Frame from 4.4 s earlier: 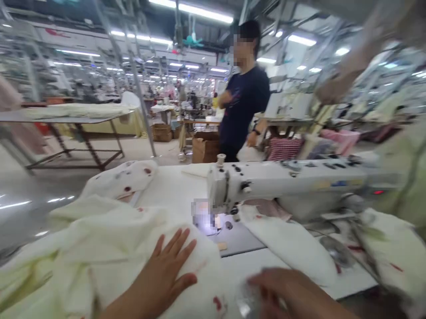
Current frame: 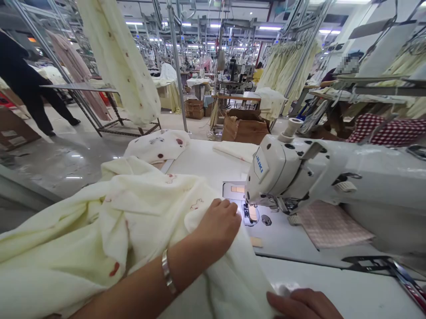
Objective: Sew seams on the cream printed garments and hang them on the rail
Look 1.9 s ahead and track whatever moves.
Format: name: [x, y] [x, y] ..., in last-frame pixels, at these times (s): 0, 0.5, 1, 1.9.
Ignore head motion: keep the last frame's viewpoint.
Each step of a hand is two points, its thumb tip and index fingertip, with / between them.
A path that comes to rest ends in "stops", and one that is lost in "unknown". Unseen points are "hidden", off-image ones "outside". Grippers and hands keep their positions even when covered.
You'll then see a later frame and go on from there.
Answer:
cream printed fleece garment: [136, 230] [147, 220] [162, 221] [161, 204]
left hand: [239, 226]/[238, 225] [252, 239]/[252, 218] [265, 267]/[253, 240] [243, 224]/[244, 206]

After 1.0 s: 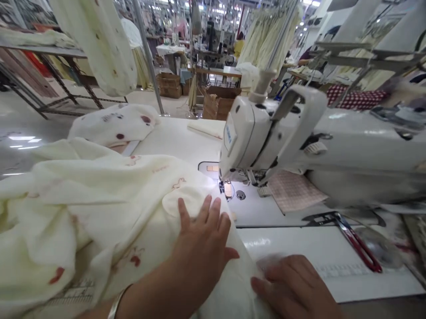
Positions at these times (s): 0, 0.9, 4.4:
cream printed fleece garment: [120, 213] [118, 193] [118, 168]
left hand: [237, 240]/[227, 217] [217, 203]/[219, 185] [208, 169]/[211, 157]

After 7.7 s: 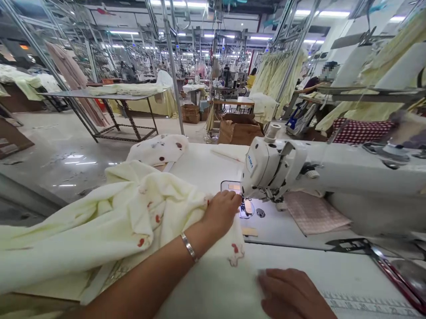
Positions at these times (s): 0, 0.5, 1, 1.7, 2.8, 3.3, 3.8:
cream printed fleece garment: [143, 226] [152, 219] [161, 214] [175, 219] [184, 219] [169, 216] [158, 205]
left hand: [236, 209]/[237, 208] [254, 239]/[248, 216] [249, 228]/[247, 215] [275, 292]/[263, 252] [257, 281]/[261, 255] [278, 315]/[266, 275] [257, 275]/[257, 242]

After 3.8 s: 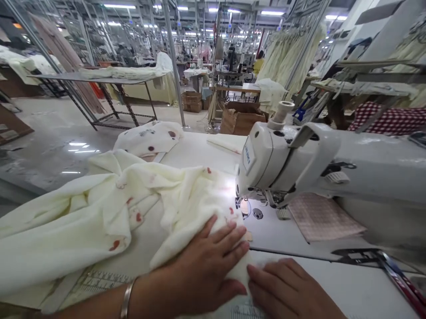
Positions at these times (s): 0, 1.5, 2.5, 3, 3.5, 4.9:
cream printed fleece garment: [133, 204] [104, 227] [70, 242] [31, 265] [103, 230] [123, 223]
left hand: [247, 293]/[251, 250] [221, 232]/[217, 221] outside outside [226, 207]/[224, 211] [239, 238]/[239, 222]

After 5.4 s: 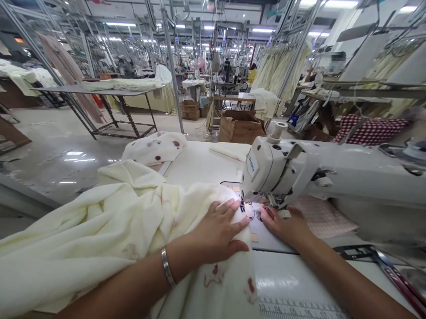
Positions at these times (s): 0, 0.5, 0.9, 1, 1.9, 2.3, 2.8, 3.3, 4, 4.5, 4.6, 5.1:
cream printed fleece garment: [136, 226] [145, 219] [148, 212] [150, 208] [151, 204] [144, 209] [146, 208] [149, 198] [152, 206] stops
left hand: [249, 248]/[249, 219] [245, 229]/[243, 229] [241, 221]/[240, 223] [240, 212]/[239, 216] [232, 197]/[235, 184] [232, 203]/[236, 194] [235, 209]/[237, 196] [234, 186]/[235, 183] [236, 237]/[235, 239] [236, 244]/[232, 248] [240, 247]/[233, 247] [239, 236]/[239, 228]
right hand: [260, 209]/[263, 207] [261, 207]/[264, 206] [250, 236]/[244, 235] [250, 232]/[243, 229] [256, 221]/[257, 227] [256, 223]/[259, 229] [254, 225]/[255, 224] unknown

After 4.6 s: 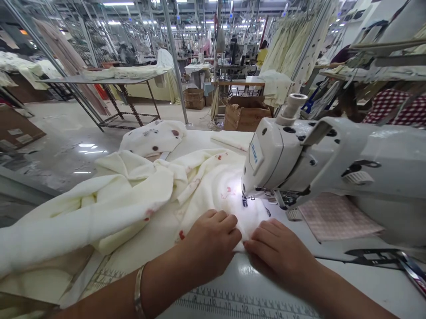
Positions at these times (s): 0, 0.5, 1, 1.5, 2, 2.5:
cream printed fleece garment: [143, 199] [143, 200] [142, 197] [143, 196] [145, 195] [144, 190]
left hand: [239, 246]/[231, 245] [238, 234]/[239, 225] [240, 218]/[240, 203] [242, 217]/[242, 204] [244, 220]/[241, 223] [243, 202]/[237, 205]
right hand: [251, 246]/[248, 250] [254, 247]/[244, 242] [251, 222]/[251, 227] [251, 228]/[247, 229] [272, 201]/[258, 207] [262, 210]/[258, 205]

